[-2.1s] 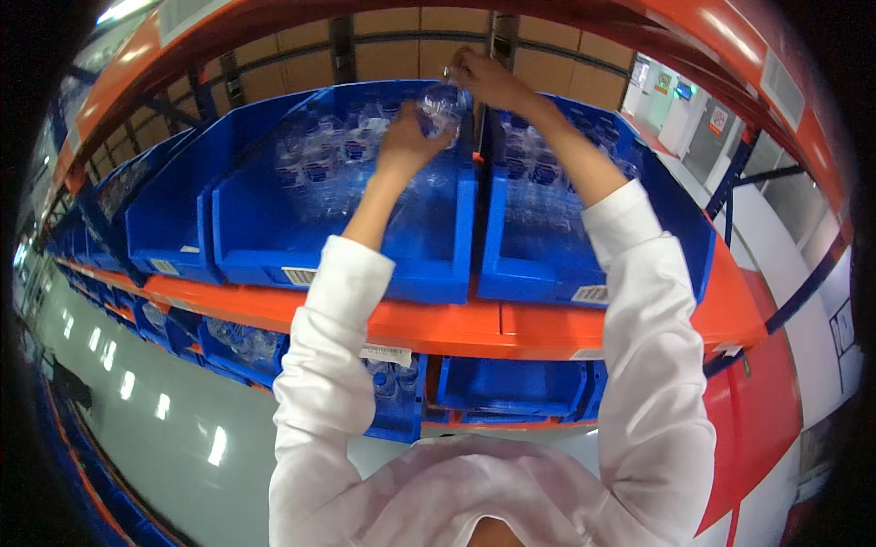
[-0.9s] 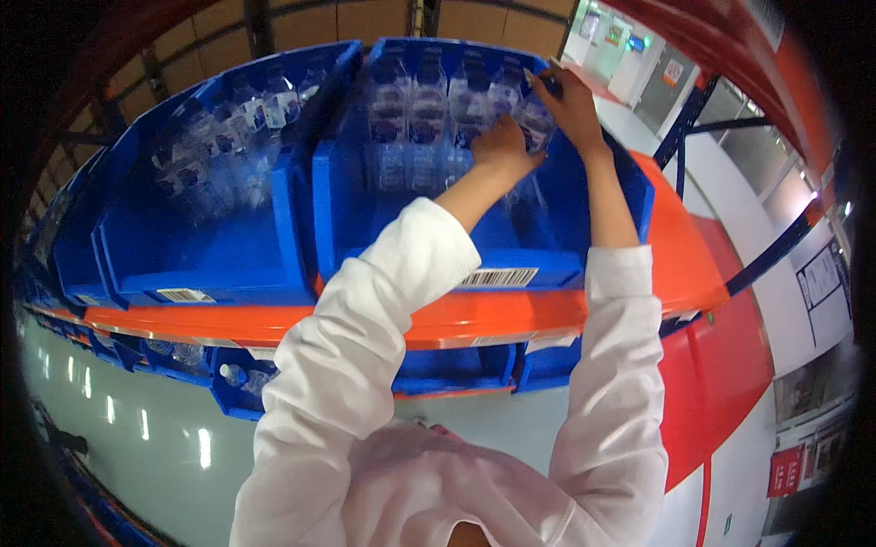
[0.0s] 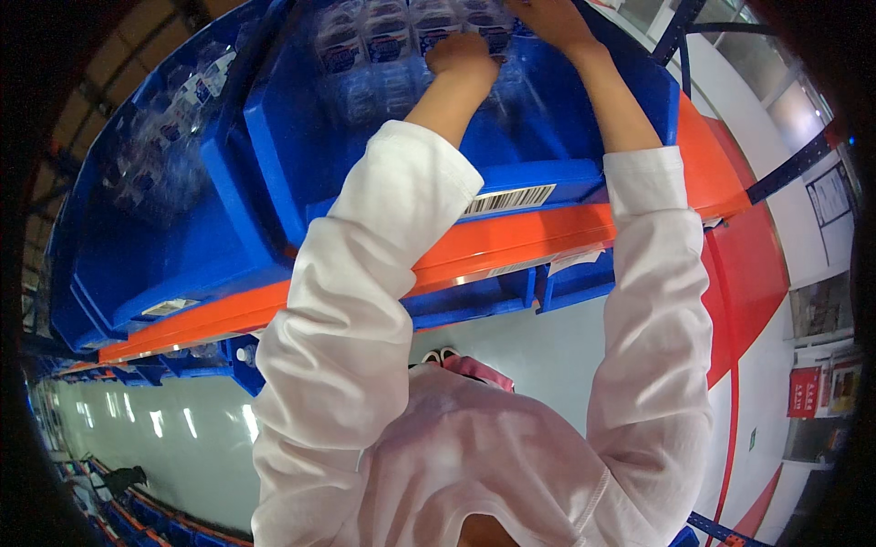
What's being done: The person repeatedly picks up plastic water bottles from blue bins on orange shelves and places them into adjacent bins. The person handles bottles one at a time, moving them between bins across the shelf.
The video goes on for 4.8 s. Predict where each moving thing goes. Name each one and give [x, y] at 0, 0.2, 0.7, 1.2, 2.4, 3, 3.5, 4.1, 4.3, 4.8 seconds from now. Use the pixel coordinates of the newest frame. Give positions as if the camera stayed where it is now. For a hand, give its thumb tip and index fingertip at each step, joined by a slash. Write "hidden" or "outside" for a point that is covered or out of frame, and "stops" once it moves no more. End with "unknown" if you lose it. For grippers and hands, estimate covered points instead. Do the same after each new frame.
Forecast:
clear water bottle with blue cap: [195, 126] [195, 126] [195, 126] [246, 181] [129, 145] [570, 2] [542, 41] [524, 47] stops
left hand: [501, 61]/[472, 47] [504, 70]/[474, 56] [520, 70]/[490, 63] [196, 148]/[189, 146] [157, 166]/[146, 92] [589, 44]/outside [554, 61]/[514, 35] [523, 64]/[500, 60] [522, 59]/[503, 49] [518, 71]/[505, 54]
right hand: outside outside outside [233, 192]/[244, 149] unknown

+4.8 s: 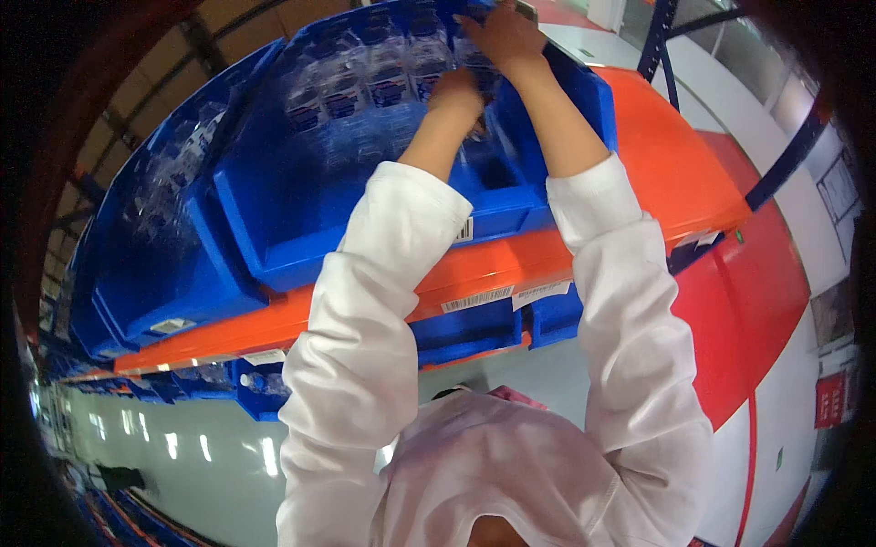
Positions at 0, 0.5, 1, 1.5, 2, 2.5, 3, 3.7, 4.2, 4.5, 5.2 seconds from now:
clear water bottle with blue cap: [145, 233] [145, 233] [156, 199] [166, 207] [140, 228] [323, 103] [309, 145] [312, 151] [310, 153] [314, 155] [299, 142]
left hand: [480, 107]/[468, 92] [401, 84]/[380, 107] [160, 211]/[148, 213] [175, 219]/[145, 226] [175, 262]/[104, 228] [365, 130]/[298, 116] [345, 181]/[298, 163] unknown
right hand: [468, 17]/outside outside [133, 183]/[131, 150] [133, 190]/[134, 154] [101, 146]/[117, 93] [287, 40]/outside [282, 100]/[292, 70] [288, 102]/[291, 73] [284, 104]/[292, 73] [287, 107]/[298, 73] [147, 139]/[156, 102]

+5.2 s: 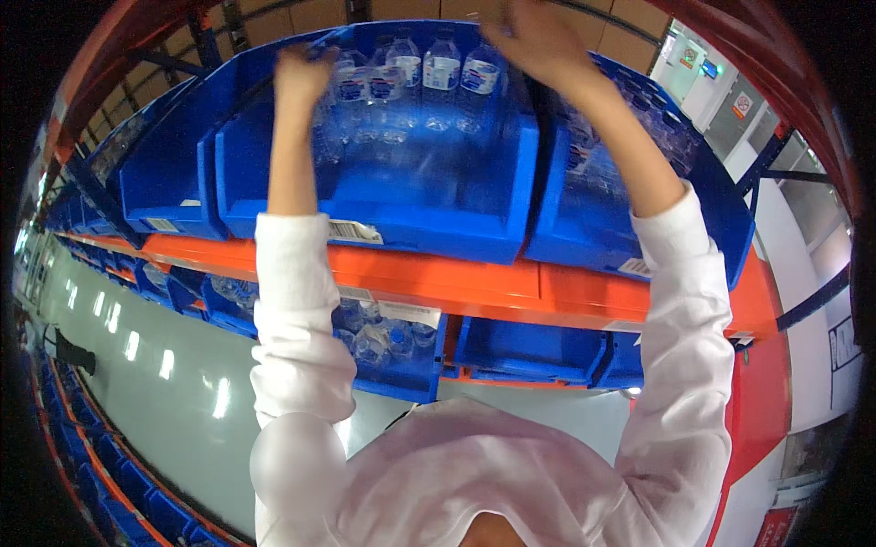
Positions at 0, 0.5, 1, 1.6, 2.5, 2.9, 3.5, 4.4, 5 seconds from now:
clear water bottle with blue cap: [323, 107] [329, 80] [369, 51] [643, 126] [629, 161] [618, 164] [614, 167] [613, 168] [626, 160]
left hand: [334, 55]/[307, 48] [342, 71]/[312, 70] [395, 59]/[340, 45] [711, 100]/[648, 77] [647, 189]/[604, 162] [623, 189]/[595, 171] [615, 202]/[586, 180] [605, 218]/[584, 192] [617, 218]/[600, 199]
right hand: [485, 30]/[499, 8] [333, 64]/[330, 42] [361, 25]/[365, 2] outside [630, 132]/[629, 114] [627, 139]/[627, 110] [622, 156]/[632, 139] [623, 159]/[634, 137] [663, 125]/[668, 106]

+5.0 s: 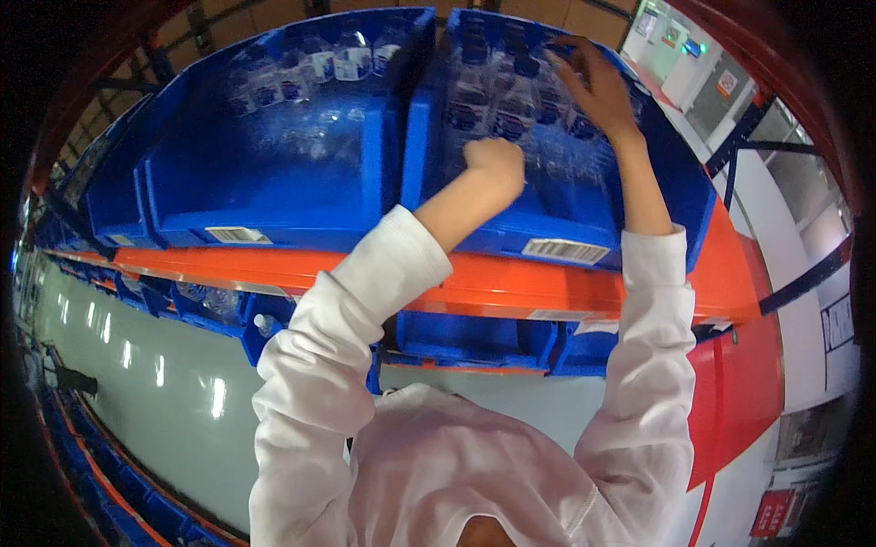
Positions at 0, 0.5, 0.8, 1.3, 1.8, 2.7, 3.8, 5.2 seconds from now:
clear water bottle with blue cap: [387, 57] [387, 57] [381, 63] [374, 74] [365, 50] [578, 120] [562, 121] hidden
left hand: [522, 183]/[500, 166] outside/[329, 9] [352, 63]/[344, 59] [386, 84]/[352, 56] [387, 88]/[338, 21] [601, 139]/[546, 96] [575, 155]/[537, 143] [364, 95]/[327, 63]
right hand: [554, 68]/[562, 46] outside [393, 37]/[391, 12] [378, 30]/[379, 14] outside [579, 49]/[596, 33] [580, 72]/[595, 59] [345, 24]/[368, 25]

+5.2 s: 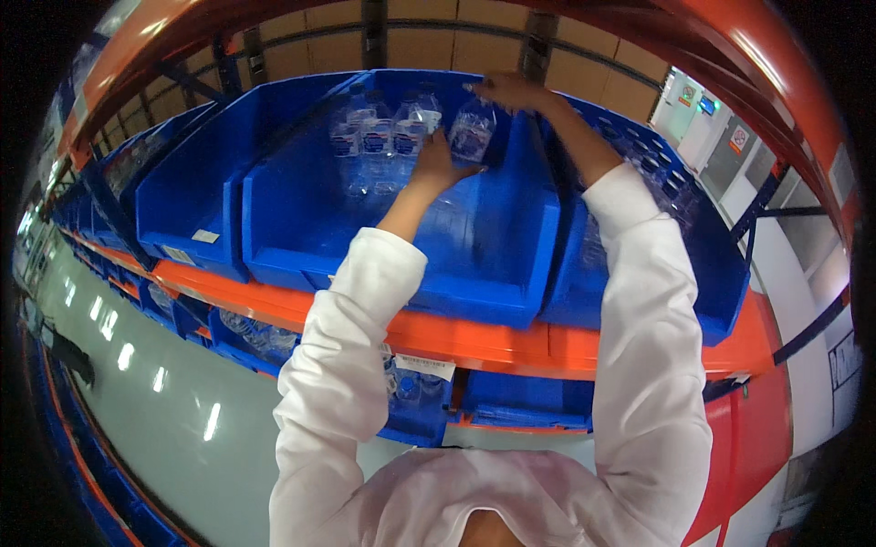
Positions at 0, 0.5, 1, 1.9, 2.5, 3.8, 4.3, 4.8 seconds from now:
clear water bottle with blue cap: [469, 139] [613, 189] [724, 229] [652, 237] [655, 239] hidden hidden hidden
clear water bottle with blue cap: [407, 142] [407, 142] [407, 142] [407, 142] [407, 142] [407, 142] [418, 138] [500, 118]
left hand: [474, 165]/[441, 124] [603, 236]/[596, 164] [710, 262]/[697, 205] [656, 253]/[622, 252] [652, 249]/[622, 255] [367, 99]/[358, 97] [427, 158]/[394, 128] [517, 134]/[474, 87]
right hand: [469, 91]/[483, 96] [678, 128]/[656, 105] [766, 163]/[762, 176] [655, 188]/[661, 182] [663, 183]/[671, 179] [463, 102]/[470, 95] [407, 106]/[417, 89] [538, 69]/[525, 59]

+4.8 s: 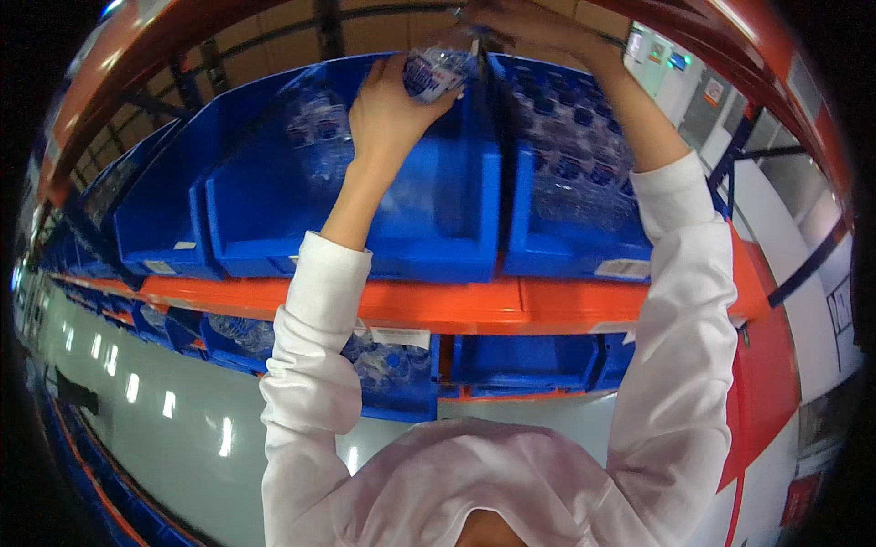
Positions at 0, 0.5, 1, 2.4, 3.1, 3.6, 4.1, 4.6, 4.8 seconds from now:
clear water bottle with blue cap: [428, 79] [707, 150] [686, 190] [655, 183] hidden hidden hidden [665, 197] [665, 197]
clear water bottle with blue cap: [377, 104] [377, 104] [377, 104] [377, 104] [396, 99] [410, 96] [396, 100] [547, 72] [634, 98]
left hand: [455, 93]/[407, 56] [717, 175]/[682, 117] [691, 205]/[658, 172] [662, 219]/[643, 213] [399, 48]/[396, 44] [405, 114]/[391, 102] [422, 111]/[375, 82] [573, 88]/[542, 26] [660, 120]/[625, 53]
right hand: [465, 28]/[455, 22] [740, 86]/[721, 71] [685, 148]/[691, 138] [683, 137]/[688, 127] [431, 47]/[440, 35] [408, 77]/[401, 50] [375, 65]/[397, 58] [591, 18]/[572, 4] [660, 26]/[647, 31]

